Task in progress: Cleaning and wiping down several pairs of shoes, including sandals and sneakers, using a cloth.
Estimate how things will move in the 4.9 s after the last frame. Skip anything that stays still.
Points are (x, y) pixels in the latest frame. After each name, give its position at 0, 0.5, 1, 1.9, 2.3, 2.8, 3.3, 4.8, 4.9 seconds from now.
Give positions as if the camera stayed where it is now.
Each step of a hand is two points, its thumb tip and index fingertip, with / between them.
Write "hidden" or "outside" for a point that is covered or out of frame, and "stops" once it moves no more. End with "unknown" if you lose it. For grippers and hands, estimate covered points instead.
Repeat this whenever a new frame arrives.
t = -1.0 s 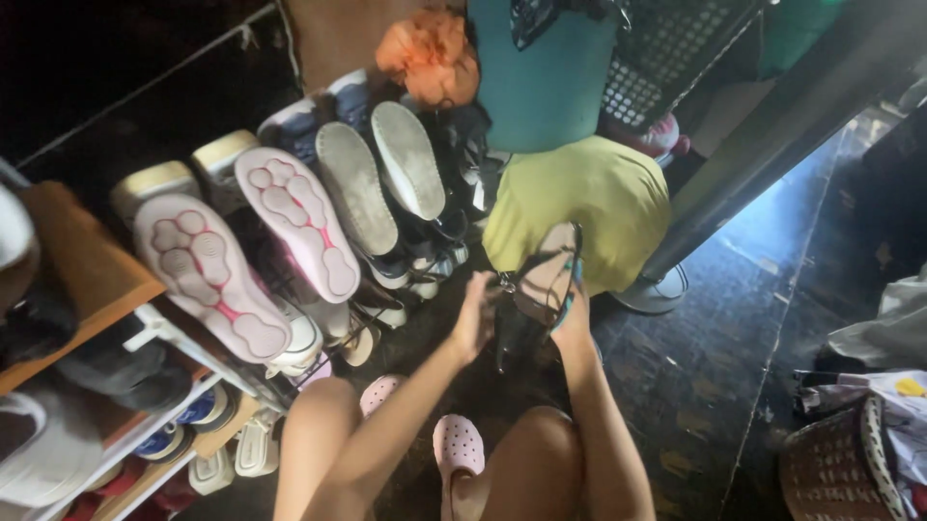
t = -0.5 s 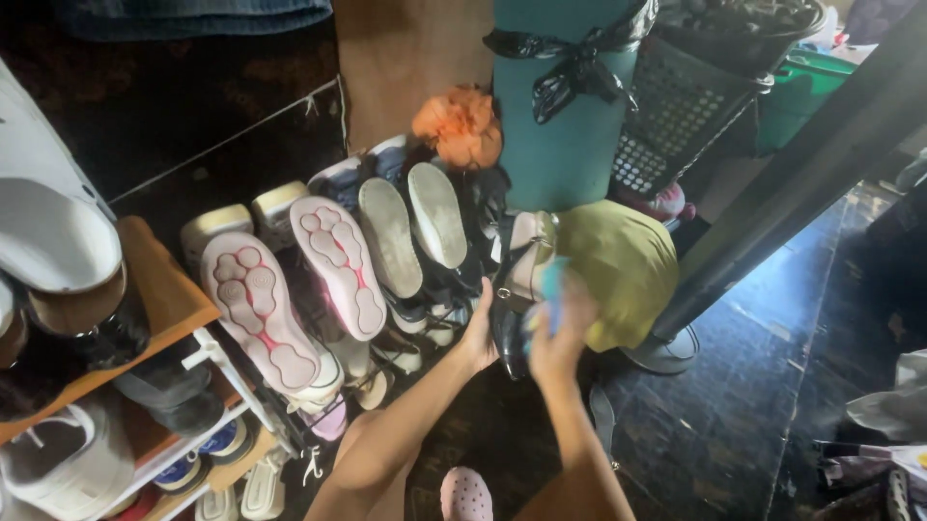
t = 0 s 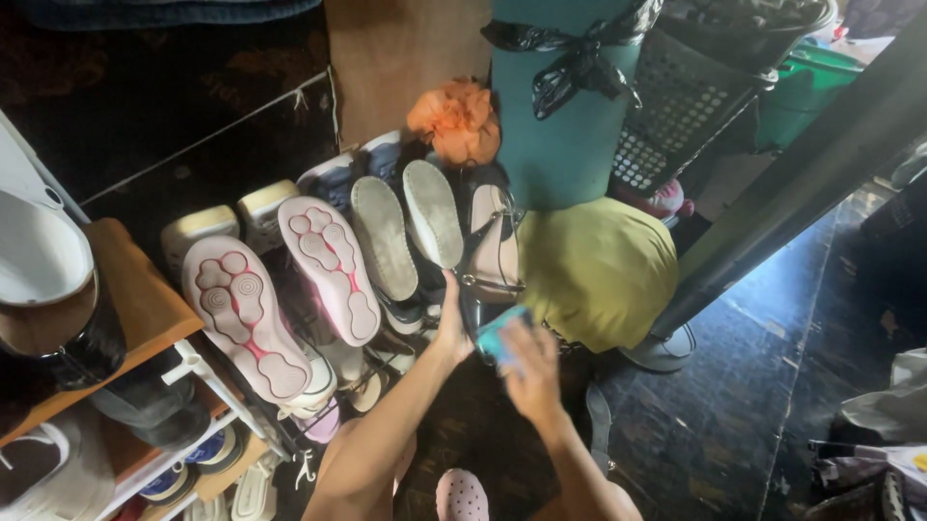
black pointed slingback sandal: (492, 260) (517, 300) (533, 296) (521, 327) (513, 325) (474, 269) (500, 362) (511, 389) (512, 393)
teal and yellow cloth: (501, 336) (512, 324) (597, 315) (565, 330) (529, 290) (456, 381) (562, 292) (576, 399) (567, 400)
left hand: (442, 271)/(497, 285) (483, 301)/(503, 309) (520, 339)/(516, 281) (481, 298)/(526, 341) (497, 303)/(523, 321) (450, 269)/(490, 284) (493, 334)/(507, 356) (464, 407)/(484, 365) (460, 406)/(484, 362)
right hand: (505, 358)/(499, 332) (520, 326)/(528, 308) (603, 305)/(606, 302) (565, 301)/(567, 293) (523, 304)/(540, 276) (466, 399)/(454, 365) (546, 307)/(560, 279) (557, 397)/(557, 378) (547, 402)/(547, 384)

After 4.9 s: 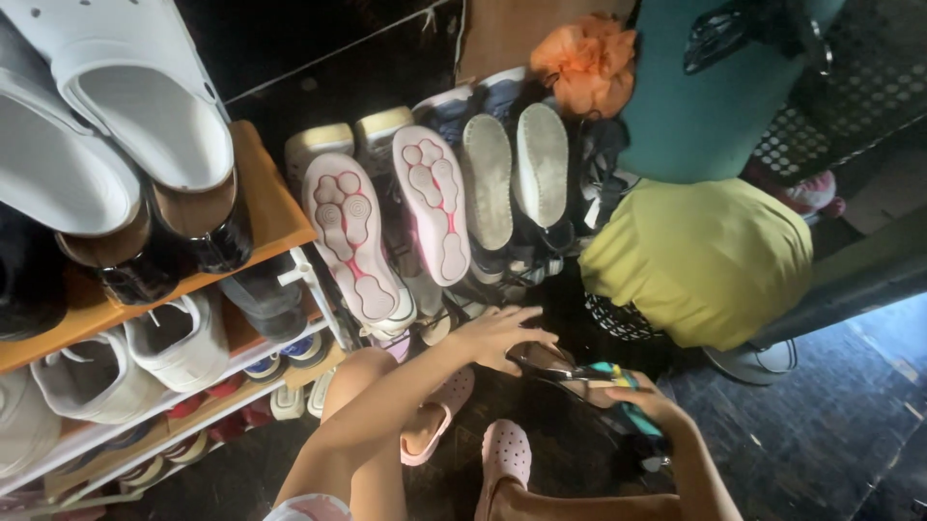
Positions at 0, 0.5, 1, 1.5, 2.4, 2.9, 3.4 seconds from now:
black pointed slingback sandal: (569, 375) (496, 284) (463, 285) hidden hidden hidden hidden
black pointed slingback sandal: (650, 447) (650, 447) (650, 447) (650, 447) (654, 411) (624, 412) (575, 360)
teal and yellow cloth: (627, 398) (533, 307) (476, 297) (470, 293) (650, 462) (611, 458) (608, 330)
left hand: (519, 378)/(554, 341) (564, 383)/(588, 368) (590, 376)/(615, 360) (595, 383)/(618, 363) (646, 429)/(667, 418) (596, 394)/(584, 374) (554, 326)/(566, 325)
right hand: (605, 394)/(609, 375) (532, 315)/(527, 304) (469, 287)/(472, 282) (466, 288)/(481, 272) (628, 442)/(658, 448) (603, 439)/(619, 443) (595, 347)/(611, 309)

